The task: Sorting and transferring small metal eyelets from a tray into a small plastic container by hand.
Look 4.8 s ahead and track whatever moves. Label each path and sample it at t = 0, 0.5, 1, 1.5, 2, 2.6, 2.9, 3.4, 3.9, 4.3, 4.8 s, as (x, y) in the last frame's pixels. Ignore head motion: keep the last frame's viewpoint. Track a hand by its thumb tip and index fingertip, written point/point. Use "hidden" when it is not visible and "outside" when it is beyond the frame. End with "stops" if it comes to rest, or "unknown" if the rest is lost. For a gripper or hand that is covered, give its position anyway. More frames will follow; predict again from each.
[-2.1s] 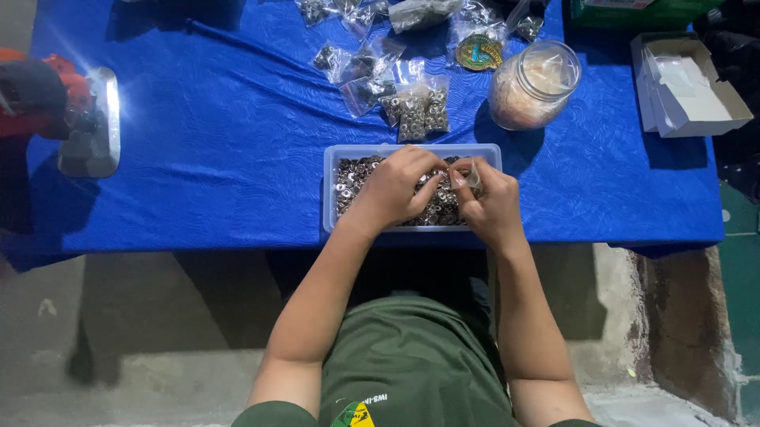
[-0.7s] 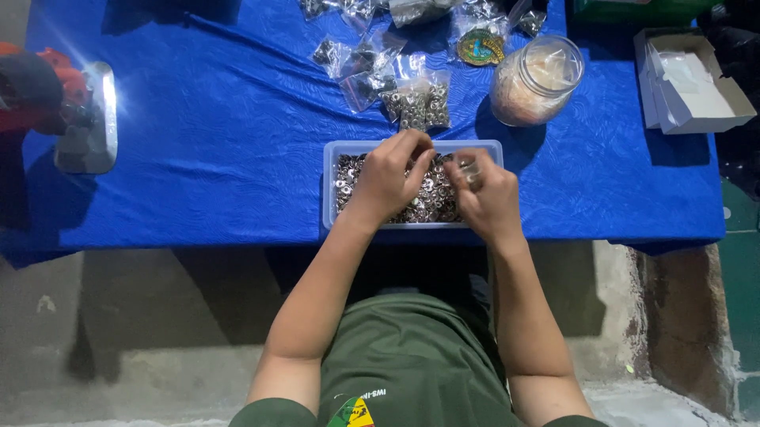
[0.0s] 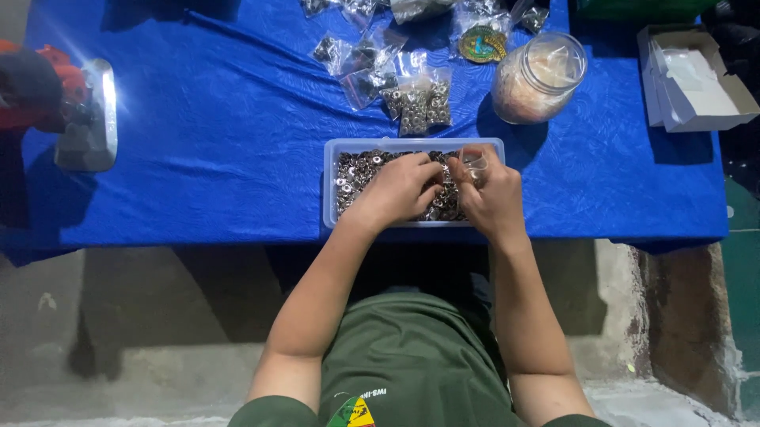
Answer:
small clear plastic bag: (474, 167) (473, 168) (472, 169) (452, 177) (471, 172) (467, 172) (474, 170) (468, 171) stops
left hand: (438, 190)/(440, 175) (435, 185)/(439, 174) (425, 186)/(424, 183) (405, 181)/(418, 173) (406, 185)/(420, 172) (384, 188)/(390, 172) (413, 186)/(428, 175) (421, 191)/(427, 172) (418, 182)/(422, 174) (418, 184)/(419, 175) (413, 173)/(419, 166)
right hand: (448, 159)/(460, 162) (446, 160)/(460, 163) (445, 162)/(459, 165) (433, 179)/(442, 167) (445, 169)/(457, 161) (442, 168)/(455, 164) (449, 164)/(459, 158) (443, 165)/(455, 162) stops

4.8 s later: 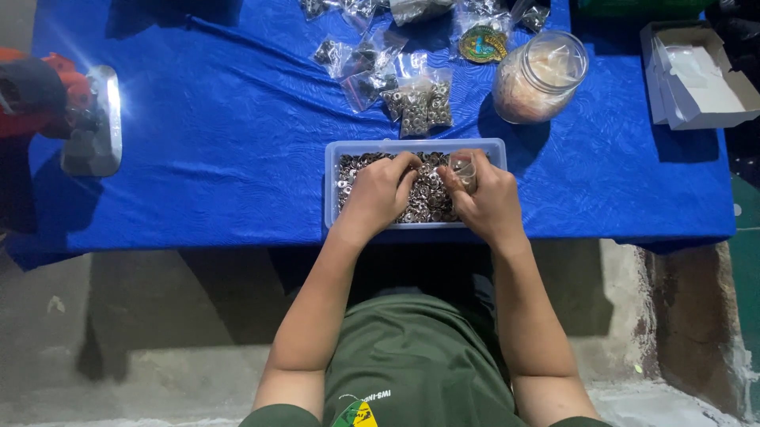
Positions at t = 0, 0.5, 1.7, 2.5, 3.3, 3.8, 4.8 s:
small clear plastic bag: (463, 172) (469, 170) (466, 175) (456, 179) (477, 169) (472, 169) (444, 179)
left hand: (414, 174)/(419, 166) (418, 178)/(419, 174) (424, 189)/(414, 185) (446, 170)/(449, 170) (427, 181)/(435, 176) (412, 174)/(418, 160) (413, 168)/(414, 168)
right hand: (442, 169)/(454, 163) (445, 166)/(457, 161) (446, 169)/(455, 163) (441, 186)/(450, 175) (454, 160)/(465, 160) (447, 164)/(458, 161) (429, 189)/(441, 169)

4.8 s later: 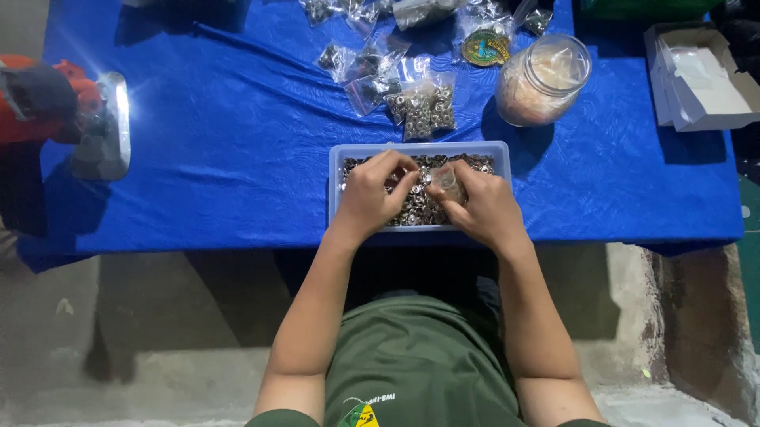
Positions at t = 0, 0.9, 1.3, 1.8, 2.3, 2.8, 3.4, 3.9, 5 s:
small clear plastic bag: (446, 181) (460, 175) (458, 175) (458, 175) (492, 165) (474, 174) (457, 178) (444, 191) (472, 170)
left hand: (416, 170)/(417, 171) (423, 189)/(426, 170) (420, 189)/(421, 183) (417, 186)/(419, 177) (411, 183)/(420, 175) (418, 185)/(421, 169) (416, 174)/(423, 165) (429, 189)/(437, 179) (425, 199)/(428, 182)
right hand: (432, 191)/(444, 172) (442, 176)/(449, 170) (438, 178)/(447, 169) (439, 178)/(448, 169) (466, 156)/(468, 151) (446, 175)/(457, 160) (439, 179)/(448, 167) (428, 199)/(429, 176) (446, 166)/(459, 167)

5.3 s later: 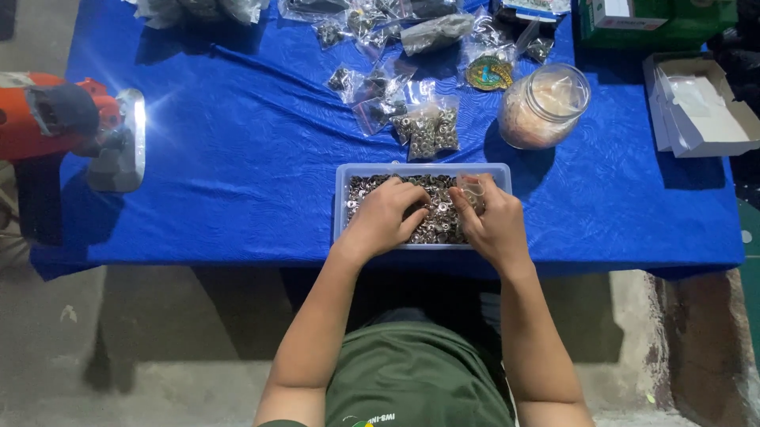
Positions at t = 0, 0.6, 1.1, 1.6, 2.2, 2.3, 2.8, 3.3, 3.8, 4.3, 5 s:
small clear plastic bag: (471, 193) (467, 193) (466, 194) (463, 194) (462, 194) (461, 194) (461, 194) (463, 194) (464, 195) (463, 195) (459, 209)
left hand: (425, 215)/(425, 205) (424, 212)/(425, 203) (413, 202)/(422, 192) (421, 206)/(425, 198) (415, 199)/(427, 193) (420, 200)/(427, 193) (416, 215)/(427, 201) (426, 204)/(426, 197) (413, 201)/(420, 183) (416, 206)/(419, 197) (430, 202)/(431, 197)
right hand: (447, 191)/(460, 187) (444, 194)/(458, 189) (443, 194)/(457, 189) (439, 196)/(455, 192) (441, 197)/(456, 190) (442, 197)/(456, 191) (441, 197)/(455, 191) (440, 196)/(456, 191) (439, 196)/(456, 190) (442, 198)/(457, 191) (441, 209)/(445, 199)

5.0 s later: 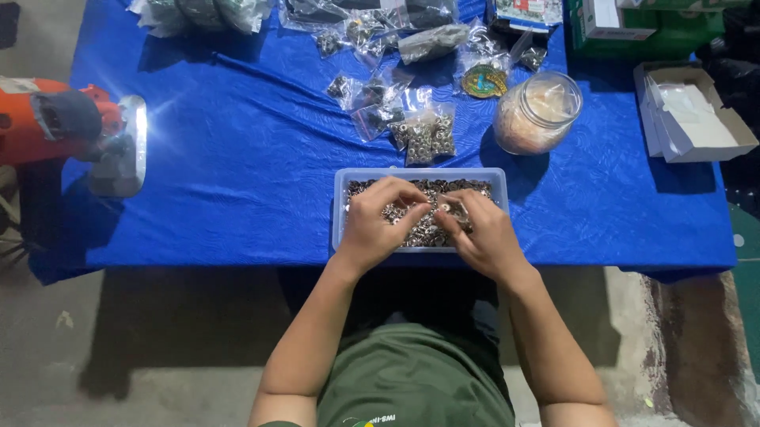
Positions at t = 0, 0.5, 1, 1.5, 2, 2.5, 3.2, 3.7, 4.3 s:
small clear plastic bag: (455, 212) (451, 215) (460, 205) (457, 201) (455, 199) (455, 200) (458, 195) (452, 196) (449, 195)
left hand: (426, 206)/(428, 201) (442, 213)/(444, 204) (416, 207)/(415, 198) (410, 202)/(407, 202) (405, 196)/(404, 196) (404, 189)/(399, 192) (407, 201)/(404, 204) stops
right hand: (437, 213)/(441, 202) (438, 215)/(438, 202) (440, 204)/(449, 197) (434, 200)/(447, 192) (433, 199)/(447, 190) (436, 205)/(446, 193) (438, 195)/(452, 185) (436, 198)/(451, 191) (433, 200)/(454, 198)

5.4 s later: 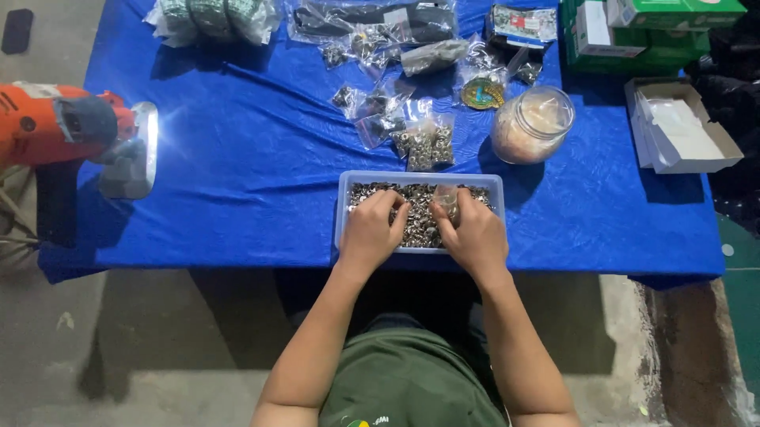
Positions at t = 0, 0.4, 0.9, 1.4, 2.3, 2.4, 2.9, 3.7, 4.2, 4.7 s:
small clear plastic bag: (446, 202) (445, 201) (456, 199) (459, 199) (469, 203) (467, 203) (465, 204) (490, 206) (470, 203) (465, 206)
left hand: (409, 208)/(403, 210) (410, 208)/(405, 207) (410, 217)/(409, 210) (422, 212)/(415, 209) (420, 214)/(416, 209) (419, 213)/(416, 208) (420, 212)/(419, 208) (445, 228)/(454, 217) (415, 229)/(413, 221) (387, 223)/(388, 211)
right hand: (430, 209)/(453, 204) (430, 209)/(451, 203) (440, 203)/(455, 198) (438, 197)/(455, 202) (446, 197)/(462, 201) (444, 197)/(458, 202) (444, 198)/(459, 198) (477, 191)/(472, 192) (448, 197)/(454, 197) (446, 201)/(454, 201)

